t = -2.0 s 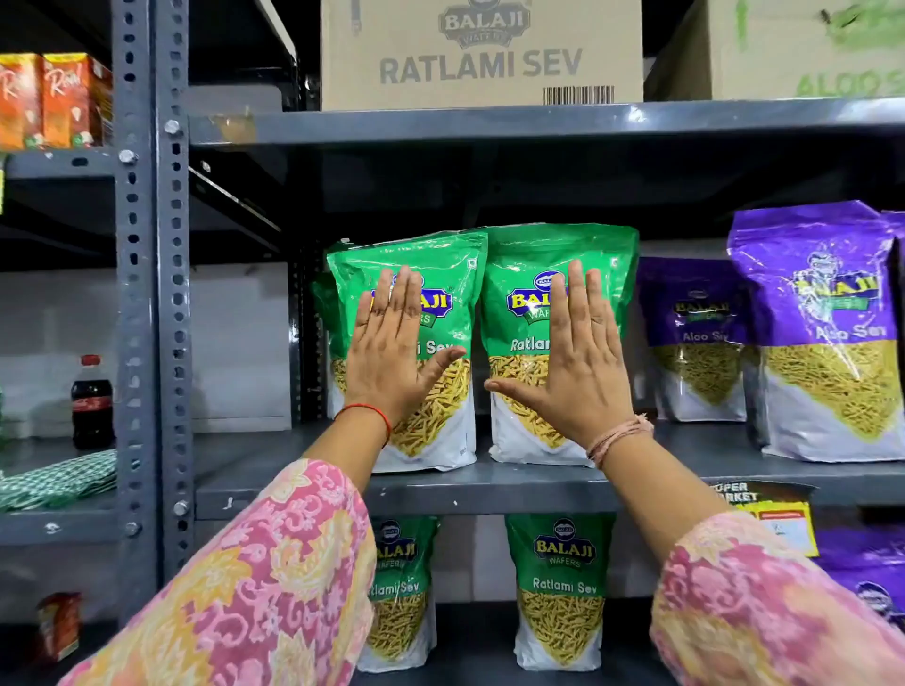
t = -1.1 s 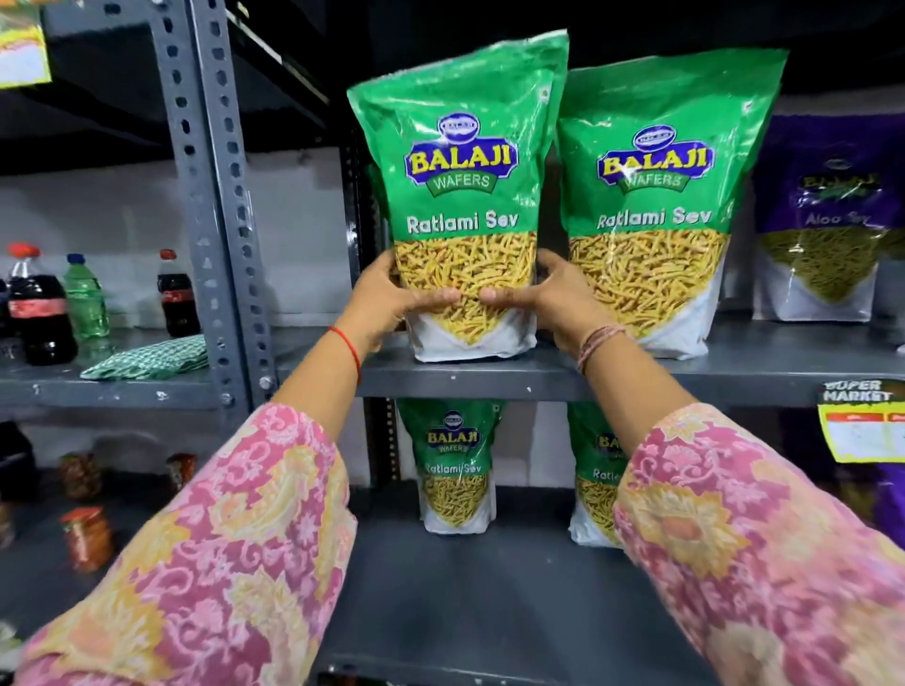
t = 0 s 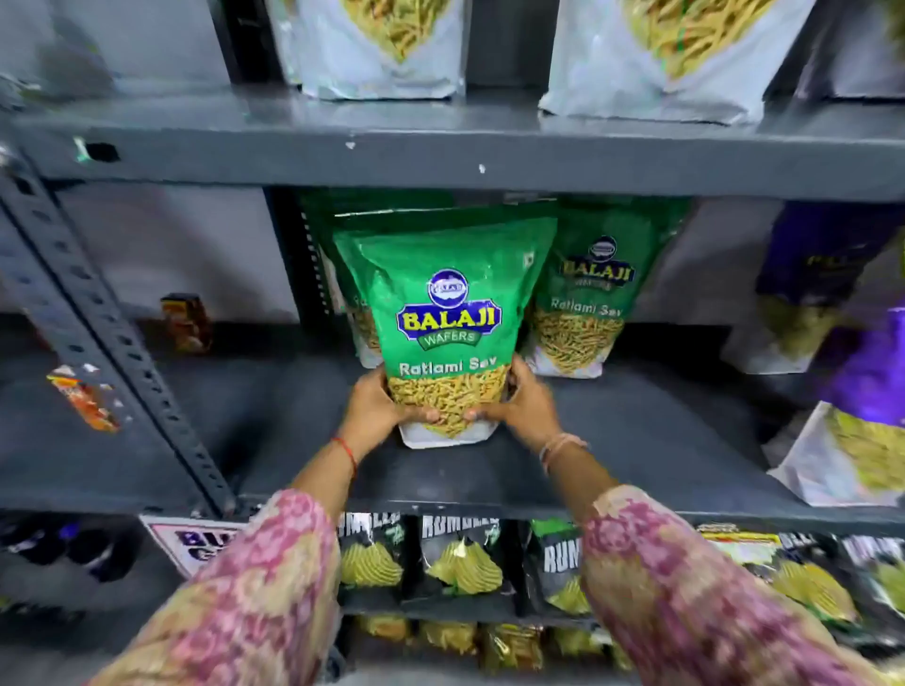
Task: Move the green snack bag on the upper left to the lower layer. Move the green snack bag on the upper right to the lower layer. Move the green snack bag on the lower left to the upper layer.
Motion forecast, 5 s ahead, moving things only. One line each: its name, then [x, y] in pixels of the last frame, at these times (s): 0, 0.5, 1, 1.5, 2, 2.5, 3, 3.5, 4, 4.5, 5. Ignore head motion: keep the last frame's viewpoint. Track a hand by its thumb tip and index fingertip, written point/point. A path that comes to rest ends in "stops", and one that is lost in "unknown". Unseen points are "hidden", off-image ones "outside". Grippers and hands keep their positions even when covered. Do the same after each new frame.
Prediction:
green Balaji Ratlami Sev bag: [445, 328] [427, 326] [439, 344] stops
green Balaji Ratlami Sev bag: [672, 50] [672, 50] [672, 50] outside outside [620, 345] [591, 349] stops
green Balaji Ratlami Sev bag: [382, 42] [382, 42] [382, 42] [382, 42] [382, 42] [382, 42] [382, 42] [382, 42] outside outside outside
left hand: [434, 419]/[418, 374] [420, 413]/[392, 363] [605, 49]/outside [663, 27]/outside outside [587, 447]/[544, 384] [546, 430]/[517, 392] outside [388, 13]/outside [276, 10]/outside [272, 15]/outside
right hand: [462, 420]/[481, 355] [440, 407]/[488, 341] [724, 112]/outside [704, 17]/outside [899, 237]/outside [602, 455]/[645, 403] [577, 438]/[649, 400] outside outside outside [348, 30]/outside

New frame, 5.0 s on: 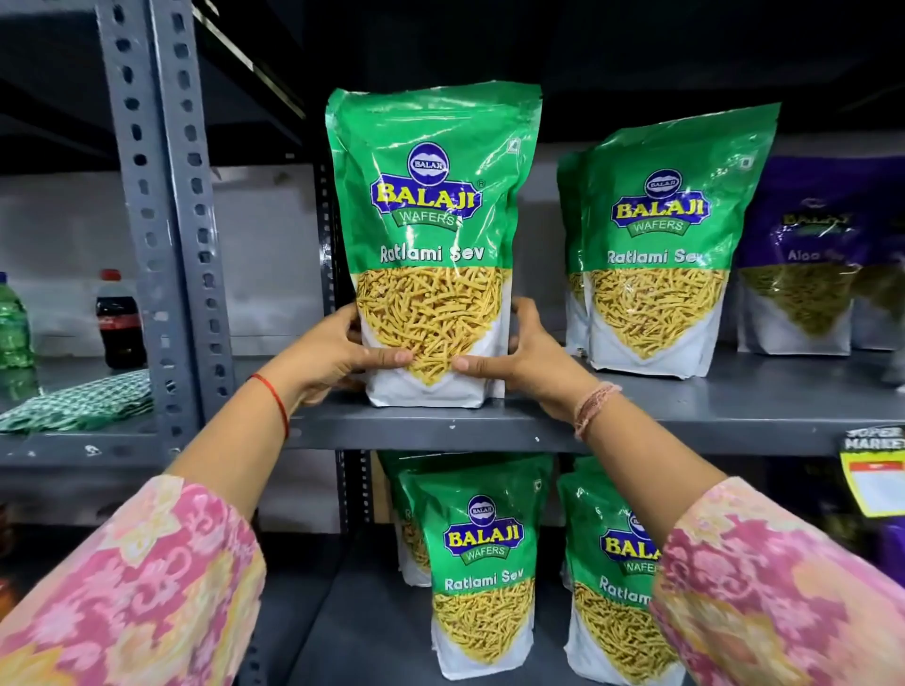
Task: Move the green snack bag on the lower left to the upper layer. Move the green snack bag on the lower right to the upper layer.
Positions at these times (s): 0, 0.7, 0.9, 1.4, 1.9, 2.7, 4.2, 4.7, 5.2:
green Balaji Ratlami Sev bag: [622, 573] [622, 573] [622, 573] [622, 573] [622, 573] [622, 573] [622, 573] [637, 550] [687, 595]
green Balaji Ratlami Sev bag: [665, 243] [665, 243] [655, 249] [693, 214] [702, 242] [700, 291] stops
left hand: [411, 360]/[401, 314] [643, 255]/[606, 247] [607, 268]/[593, 293] [670, 344]/[637, 307] [674, 359]/[663, 322] [499, 554]/[486, 545] outside [607, 677]/[580, 617] outside
right hand: [453, 365]/[486, 308] [664, 298]/[736, 264] [668, 321]/[718, 307] [722, 320]/[709, 302] [724, 336]/[729, 328] [583, 585]/[598, 562] outside/[578, 684] [647, 676]/[659, 630] outside/[713, 684]

